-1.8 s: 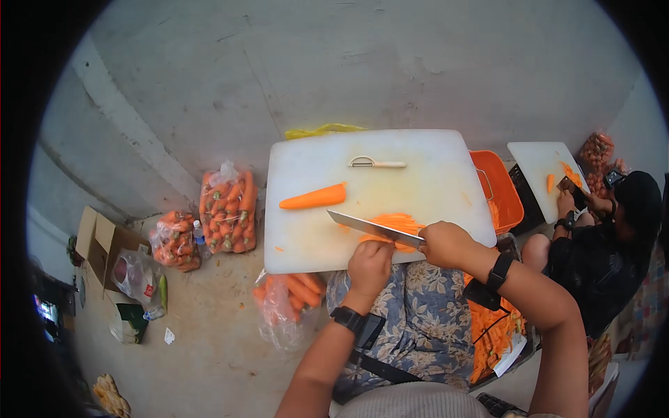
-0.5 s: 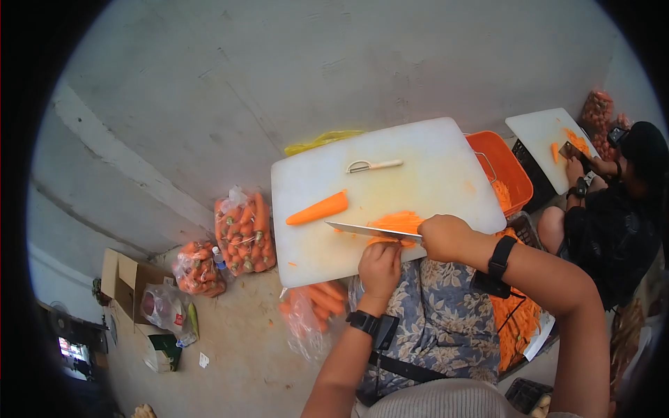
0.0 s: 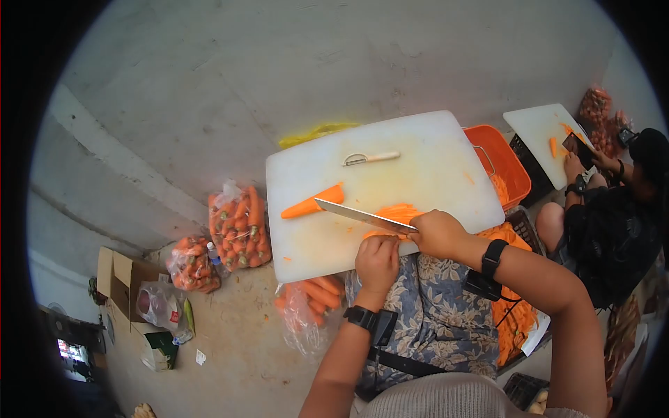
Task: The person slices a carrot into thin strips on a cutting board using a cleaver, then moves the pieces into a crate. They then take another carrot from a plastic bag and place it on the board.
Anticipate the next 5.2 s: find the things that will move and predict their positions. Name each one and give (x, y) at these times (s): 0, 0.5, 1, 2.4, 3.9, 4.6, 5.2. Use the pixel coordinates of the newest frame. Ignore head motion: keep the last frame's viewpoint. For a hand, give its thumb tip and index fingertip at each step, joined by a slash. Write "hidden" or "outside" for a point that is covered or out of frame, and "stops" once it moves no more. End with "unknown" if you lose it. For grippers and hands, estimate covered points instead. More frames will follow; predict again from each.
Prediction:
steel cleaver: (369, 218) (382, 228) (367, 224) (373, 227) (368, 220) (373, 229) (358, 223)
left hand: (396, 243)/(395, 240) (396, 243)/(395, 239) (396, 242)/(395, 240) (394, 241)/(392, 239) (380, 242)/(378, 241) stops
right hand: (414, 237)/(419, 236) (429, 243)/(436, 240) (415, 241)/(418, 238) (431, 241)/(429, 237) (418, 241)/(420, 238) (421, 245)/(428, 241) (402, 242)/(409, 240)

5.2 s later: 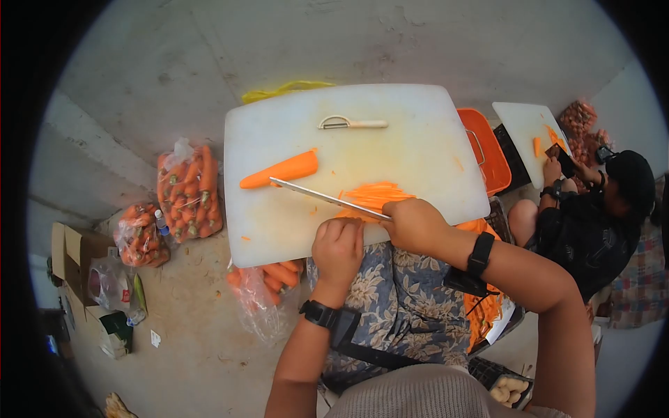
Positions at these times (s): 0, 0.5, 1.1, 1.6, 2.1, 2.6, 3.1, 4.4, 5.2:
steel cleaver: (333, 200) (350, 206) (334, 207) (332, 200) (345, 212) (343, 214) (331, 209) (332, 220) (355, 214)
left hand: (360, 225)/(358, 224) (360, 226)/(357, 224) (360, 224)/(359, 222) (348, 226)/(345, 221) (348, 226)/(346, 222) (348, 226)/(347, 223) (347, 226)/(346, 223) (348, 231)/(346, 227) (329, 247)/(323, 241)
right hand: (385, 227)/(392, 224) (403, 228)/(414, 225) (401, 231)/(399, 227) (393, 228)/(393, 224) (399, 236)/(409, 233) (401, 236)/(408, 233) (396, 236)/(395, 229) (400, 243)/(398, 239) (413, 236)/(418, 225)

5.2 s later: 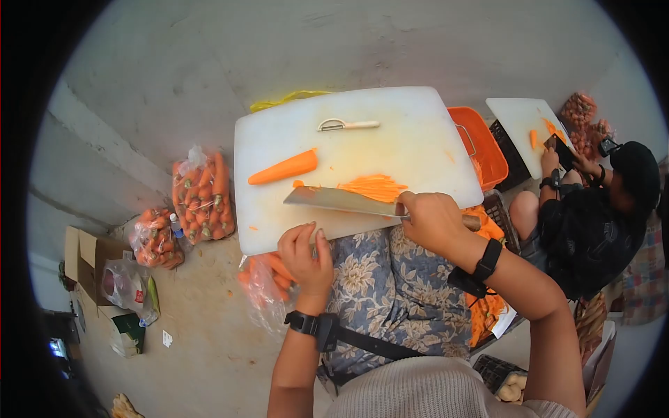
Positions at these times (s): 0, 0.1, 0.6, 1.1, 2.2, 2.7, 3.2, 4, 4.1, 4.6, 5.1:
steel cleaver: (347, 202) (352, 210) (392, 228) (394, 221) (398, 237) (364, 216) (395, 177) (388, 182) (397, 173) (464, 141) (459, 129)
bunch of carrot strips: (373, 188) (373, 188) (378, 191) (383, 189) (372, 197) (381, 192) (381, 192) (381, 192) (430, 155) hidden hidden
left hand: (324, 231)/(318, 225) (313, 234)/(305, 227) (404, 219)/(400, 205) (366, 194)/(364, 190) (335, 194)/(340, 187) (282, 185)/(270, 162) (290, 191)/(276, 167) stops
right hand: (402, 220)/(407, 210) (411, 225)/(411, 210) (434, 227)/(433, 222) (433, 226)/(434, 223) (457, 242)/(457, 234) (401, 235)/(411, 236) (423, 201)/(437, 202) (417, 201)/(429, 200) (422, 194)/(435, 194) (480, 160)/(488, 167) (477, 154)/(483, 165)

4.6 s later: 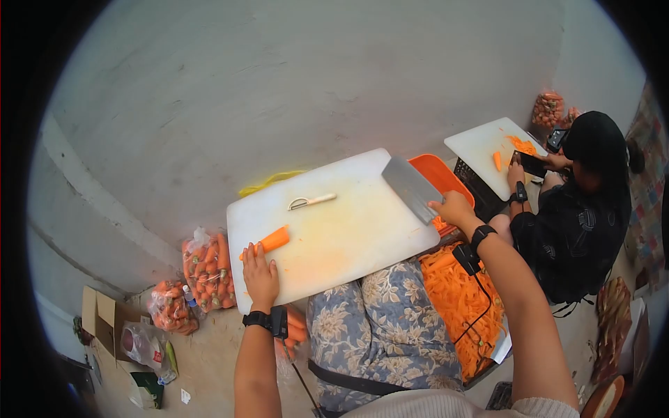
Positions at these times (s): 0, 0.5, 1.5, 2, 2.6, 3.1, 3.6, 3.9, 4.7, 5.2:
steel cleaver: (412, 190) (401, 183) (404, 195) stops
whole peeled carrot: (269, 242) (269, 242) (267, 243) (288, 252) (317, 263) stops
left hand: (270, 263)/(258, 244) (271, 263)/(258, 245) (276, 252)/(263, 239) (311, 255)/(301, 241) (343, 266)/(332, 252) stops
right hand: (429, 204)/(441, 207) (420, 200)/(431, 207) (412, 213)/(424, 226) (412, 214)/(425, 230) stops

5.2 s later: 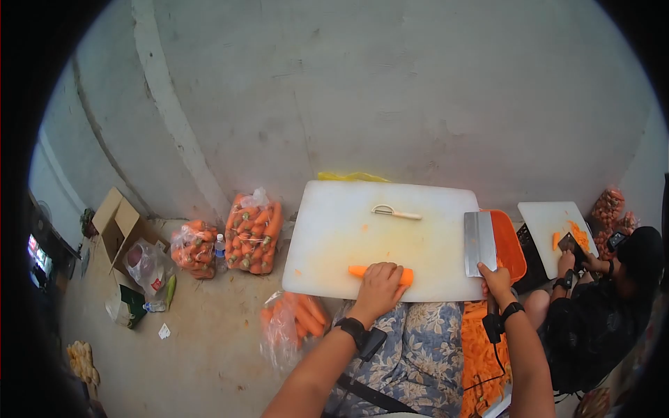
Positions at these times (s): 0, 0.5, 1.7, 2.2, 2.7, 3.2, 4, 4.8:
steel cleaver: (480, 243) (479, 243) (479, 244) (464, 241) (394, 273) (389, 288) (386, 297) (390, 301)
whole peeled carrot: (383, 274) (382, 272) (381, 273) (381, 273) (378, 277) (390, 279) hidden (393, 293)
left hand: (406, 285)/(401, 268) (405, 285)/(401, 268) (403, 286)/(400, 270) (401, 285)/(400, 272) (398, 288)/(400, 278) (393, 298)/(397, 289) (399, 299)/(402, 289) (402, 316)/(404, 302)
right hand: (478, 265)/(484, 278) (480, 263)/(485, 277) (479, 263)/(485, 278) (470, 270)/(476, 274) (442, 286)/(433, 271) (446, 296)/(428, 274) (442, 292)/(423, 273) (447, 293)/(428, 275)

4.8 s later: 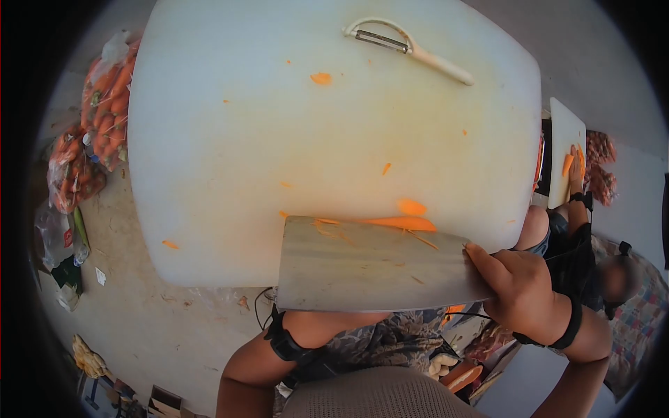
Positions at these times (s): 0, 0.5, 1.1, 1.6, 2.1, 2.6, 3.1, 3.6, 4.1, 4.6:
steel cleaver: (378, 265) (350, 247) (368, 254) (358, 260) (385, 257) (338, 245) (374, 256) (395, 251) (354, 225) (362, 215)
whole peeled carrot: (378, 228) (385, 225) (393, 222) (381, 224) (374, 224) (395, 221) (373, 227) (369, 229) (382, 226) (361, 240)
left hand: (397, 289)/(401, 258) (399, 276)/(409, 258) (395, 282)/(410, 261) (396, 279)/(405, 261) (393, 276)/(406, 259) (400, 276)/(408, 262) (394, 273)/(406, 262) (399, 280)/(411, 266) (396, 270)/(409, 260) (407, 268)/(414, 258)
right hand: (488, 287)/(471, 246) (472, 275)/(452, 237) (485, 285)/(464, 243) (482, 294)/(463, 252) (491, 290)/(479, 254) (453, 271)/(437, 232) (482, 294)/(469, 264) (484, 290)/(476, 259) (456, 265)/(450, 250) (446, 254)/(441, 242)

